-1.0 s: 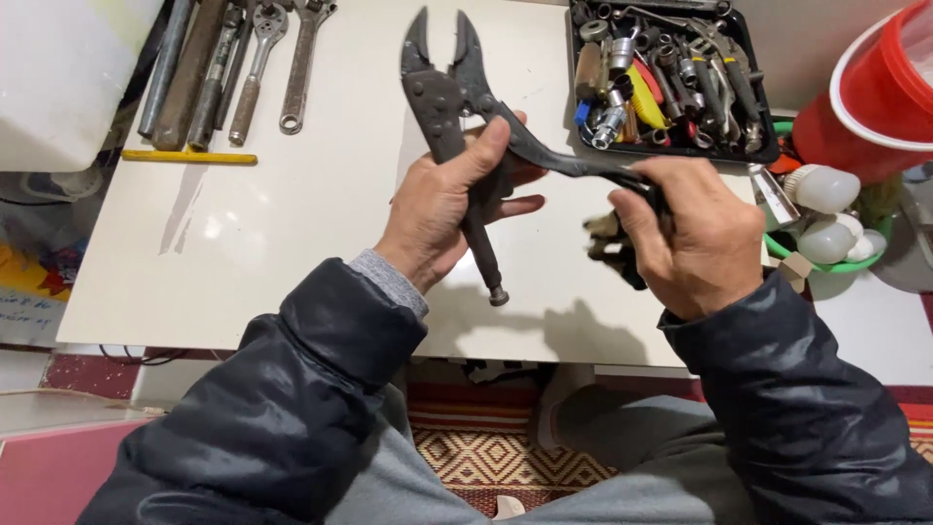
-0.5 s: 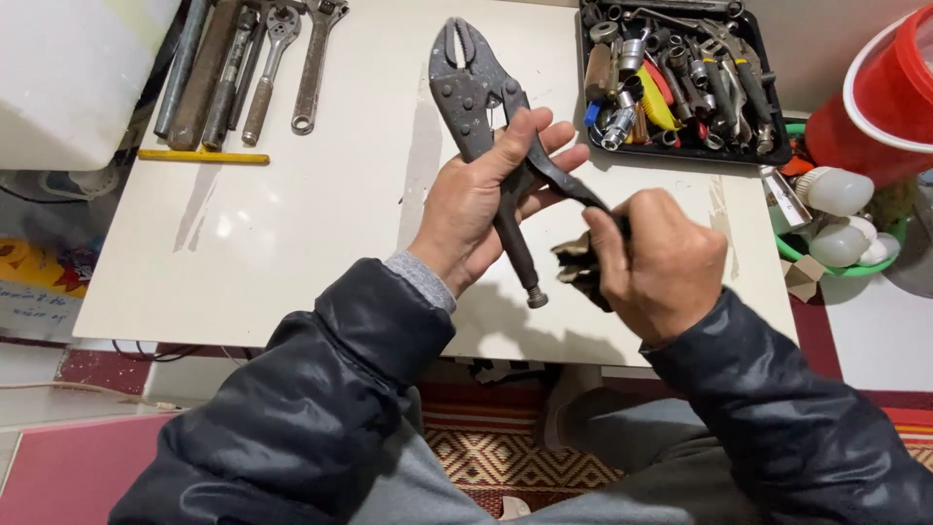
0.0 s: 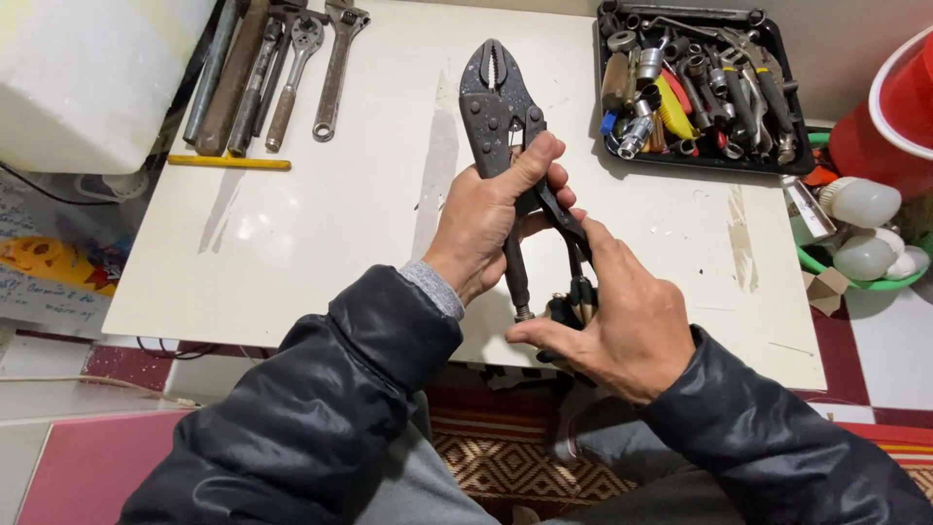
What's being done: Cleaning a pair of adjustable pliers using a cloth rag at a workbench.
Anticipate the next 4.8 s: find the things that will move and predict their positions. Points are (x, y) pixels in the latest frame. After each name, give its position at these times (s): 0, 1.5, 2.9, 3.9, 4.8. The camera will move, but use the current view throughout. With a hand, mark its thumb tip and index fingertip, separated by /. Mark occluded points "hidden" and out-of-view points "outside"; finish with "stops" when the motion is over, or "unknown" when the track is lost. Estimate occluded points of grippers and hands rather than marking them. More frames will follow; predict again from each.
dark metal locking pliers: (507, 149) (452, 127) (524, 117) (487, 120) (309, 91)
black and beige cloth rag: (569, 318) (537, 353) (643, 273) (663, 341) (611, 339)
left hand: (553, 138)/(562, 152) (473, 97)/(508, 90) (568, 169)/(603, 119) (514, 111)/(518, 162) (324, 117)/(301, 119)
right hand: (509, 339)/(577, 203) (524, 275)/(525, 302) (653, 201)/(662, 213) (650, 258)/(630, 254) (600, 303)/(588, 291)

